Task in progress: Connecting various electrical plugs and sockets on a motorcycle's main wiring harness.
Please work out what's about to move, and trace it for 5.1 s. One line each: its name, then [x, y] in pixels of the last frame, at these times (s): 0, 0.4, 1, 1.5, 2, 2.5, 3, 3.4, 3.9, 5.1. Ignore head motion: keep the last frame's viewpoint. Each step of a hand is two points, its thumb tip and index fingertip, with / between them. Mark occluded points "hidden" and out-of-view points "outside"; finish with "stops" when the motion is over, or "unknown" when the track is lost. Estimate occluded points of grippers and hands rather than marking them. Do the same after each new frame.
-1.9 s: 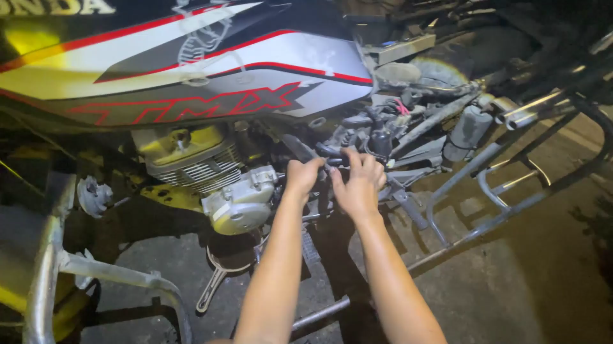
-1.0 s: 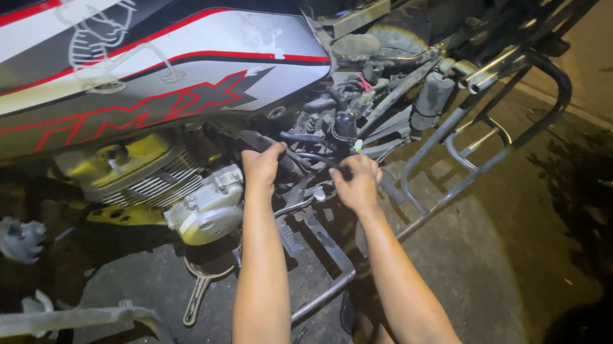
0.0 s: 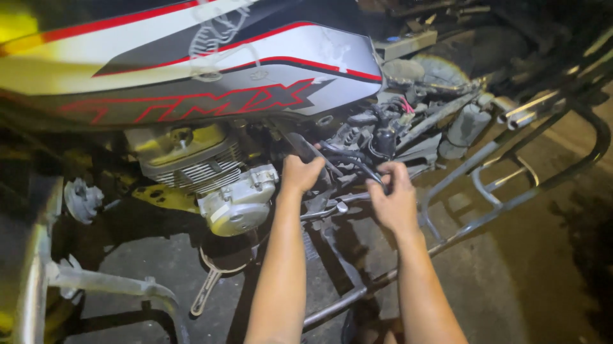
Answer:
black sleeved cable with white and blue plugs: [364, 167] [346, 159] [337, 146] [327, 139] [328, 133] [332, 135] hidden hidden hidden [331, 141]
left hand: [323, 160]/[319, 152] [326, 160]/[319, 159] [328, 162]/[320, 160] [318, 167]/[318, 164] [321, 163]/[317, 160] [303, 165]/[302, 157] [307, 165]/[309, 160] [320, 162]/[315, 160] [318, 162]/[315, 158] [323, 146]/[311, 152]
right hand: [371, 182]/[381, 169] [345, 166]/[349, 158] [334, 155]/[341, 150] [327, 149]/[340, 135] [324, 139]/[331, 131] [330, 151]/[333, 139] [328, 149]/[330, 142] [326, 142]/[328, 139] [332, 145]/[328, 139] [333, 145]/[339, 145]

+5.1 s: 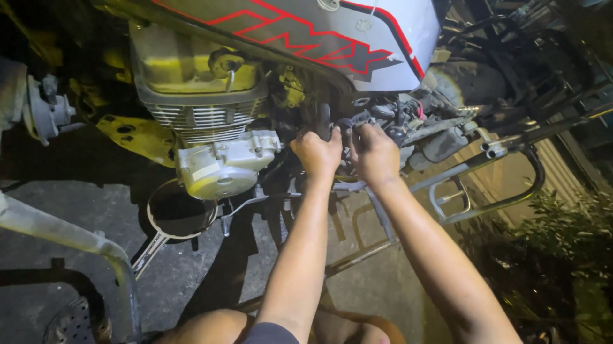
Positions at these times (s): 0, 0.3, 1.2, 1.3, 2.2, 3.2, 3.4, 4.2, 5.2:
black sleeved cable with white and blue plugs: [349, 129] [356, 121] [380, 149] [380, 144] [367, 166] [361, 154] [361, 150] [358, 162] [364, 162]
left hand: [335, 131]/[320, 134] [337, 127]/[322, 135] [346, 132]/[328, 133] [350, 131]/[330, 134] [355, 144]/[370, 131] [371, 136]/[370, 131] [370, 134]/[369, 127] [359, 139]/[370, 134] [363, 143]/[372, 133]
right hand: [350, 133]/[355, 135] [355, 134]/[360, 133] [389, 168]/[396, 165] [396, 163]/[400, 163] [378, 192]/[371, 187] [363, 134]/[357, 145] [370, 128]/[362, 142] [361, 131]/[354, 140] [362, 142]/[359, 133]

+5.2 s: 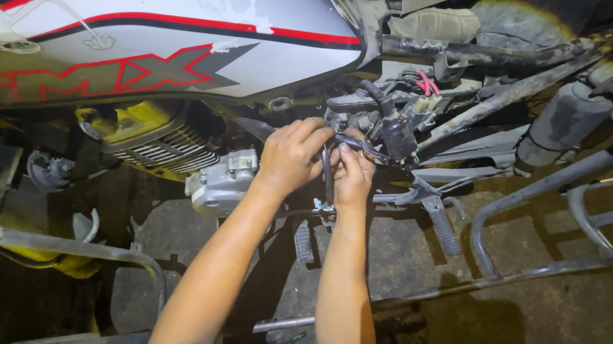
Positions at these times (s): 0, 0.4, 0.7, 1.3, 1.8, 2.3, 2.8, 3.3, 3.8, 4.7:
left hand: [326, 147]/[331, 133] [329, 150]/[334, 136] [330, 147]/[335, 131] [327, 143]/[332, 135] [327, 141]/[330, 131] [327, 142]/[328, 133] [325, 140]/[327, 134] [326, 136]/[327, 131] [325, 139]/[323, 134] [313, 144]/[323, 131]
right hand: [345, 143]/[348, 132] [348, 146]/[348, 133] [350, 149]/[355, 133] [347, 146]/[351, 137] [352, 143]/[350, 145] [350, 131]/[351, 141] [350, 135]/[351, 145] [347, 131]/[348, 141] [346, 135]/[345, 144] [343, 144]/[344, 149]

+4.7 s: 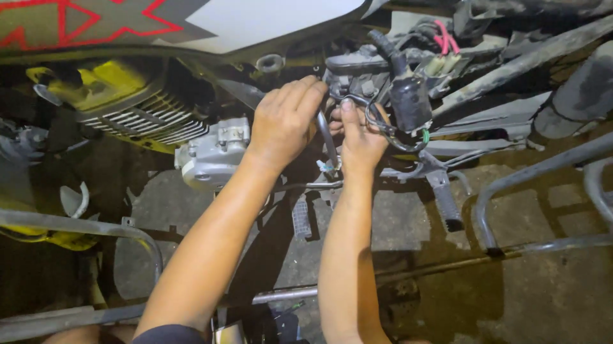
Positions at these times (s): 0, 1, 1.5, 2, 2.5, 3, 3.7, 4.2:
black sleeved cable with white and blue plugs: [327, 137] [330, 133] [334, 131] [335, 93] [348, 83] [348, 77] [374, 112] [368, 123]
left hand: [312, 100]/[323, 85] [327, 92]/[330, 86] [332, 96]/[329, 82] [328, 100]/[328, 83] [332, 90]/[333, 88] [336, 82]/[332, 74] [341, 90]/[327, 87] [337, 96]/[329, 87]
right hand: [346, 101]/[347, 107] [353, 91]/[357, 97] [352, 91]/[356, 99] [345, 103]/[354, 91] [353, 90]/[358, 81] [356, 81]/[360, 77] [375, 171]/[394, 136] [366, 178]/[378, 150]

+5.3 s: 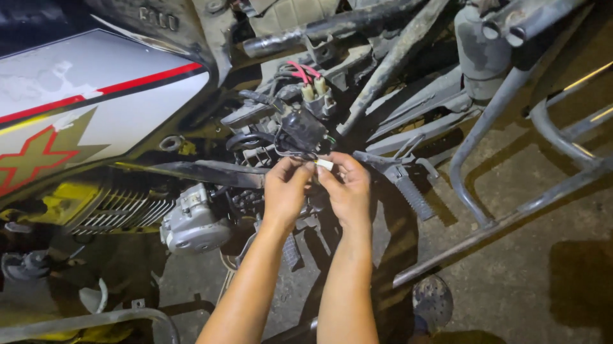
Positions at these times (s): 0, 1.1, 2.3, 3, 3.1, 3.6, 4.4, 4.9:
black sleeved cable with white and blue plugs: [292, 158] [292, 161] [303, 158] [311, 154] [314, 153] [317, 145] stops
wiring harness bundle with black rubber boot: [303, 129] [303, 129] [312, 117] stops
left hand: [312, 166]/[314, 166] [305, 170]/[301, 187] [305, 133]/[300, 91] [303, 110]/[304, 87] [302, 116]/[302, 86] [318, 119]/[307, 89] [320, 119]/[311, 97] [327, 123]/[307, 95]
right hand: [316, 169]/[322, 157] [319, 167]/[322, 153] [317, 161]/[330, 148] [320, 159]/[337, 153] [320, 161]/[337, 155] [323, 153]/[337, 148] [322, 148]/[334, 139] [321, 150]/[332, 139]

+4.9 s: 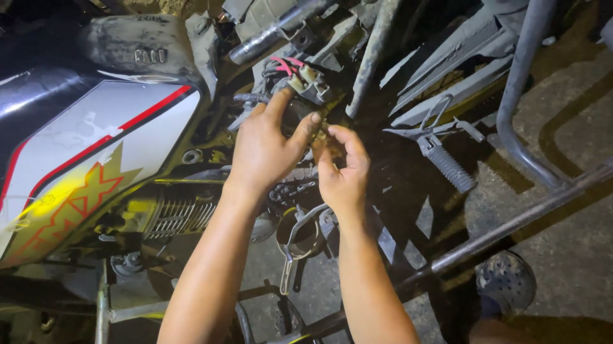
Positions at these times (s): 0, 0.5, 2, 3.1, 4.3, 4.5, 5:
black sleeved cable with white and blue plugs: [314, 140] [316, 138] [308, 140] [307, 132] [315, 114] [314, 118] [302, 114]
wiring harness bundle with black rubber boot: [299, 113] [301, 112] hidden [302, 104] [304, 101] [304, 105] [296, 103]
left hand: [313, 117]/[293, 93] [311, 143]/[323, 115] [289, 121]/[310, 105] [310, 121]/[310, 103] [317, 125]/[301, 90] [308, 126]/[301, 92] [296, 123]/[296, 88]
right hand: [319, 142]/[328, 129] [327, 137]/[328, 125] [322, 131]/[322, 132] [316, 132]/[320, 115] [319, 121]/[322, 110] [317, 124]/[321, 112] [299, 122]/[314, 109]

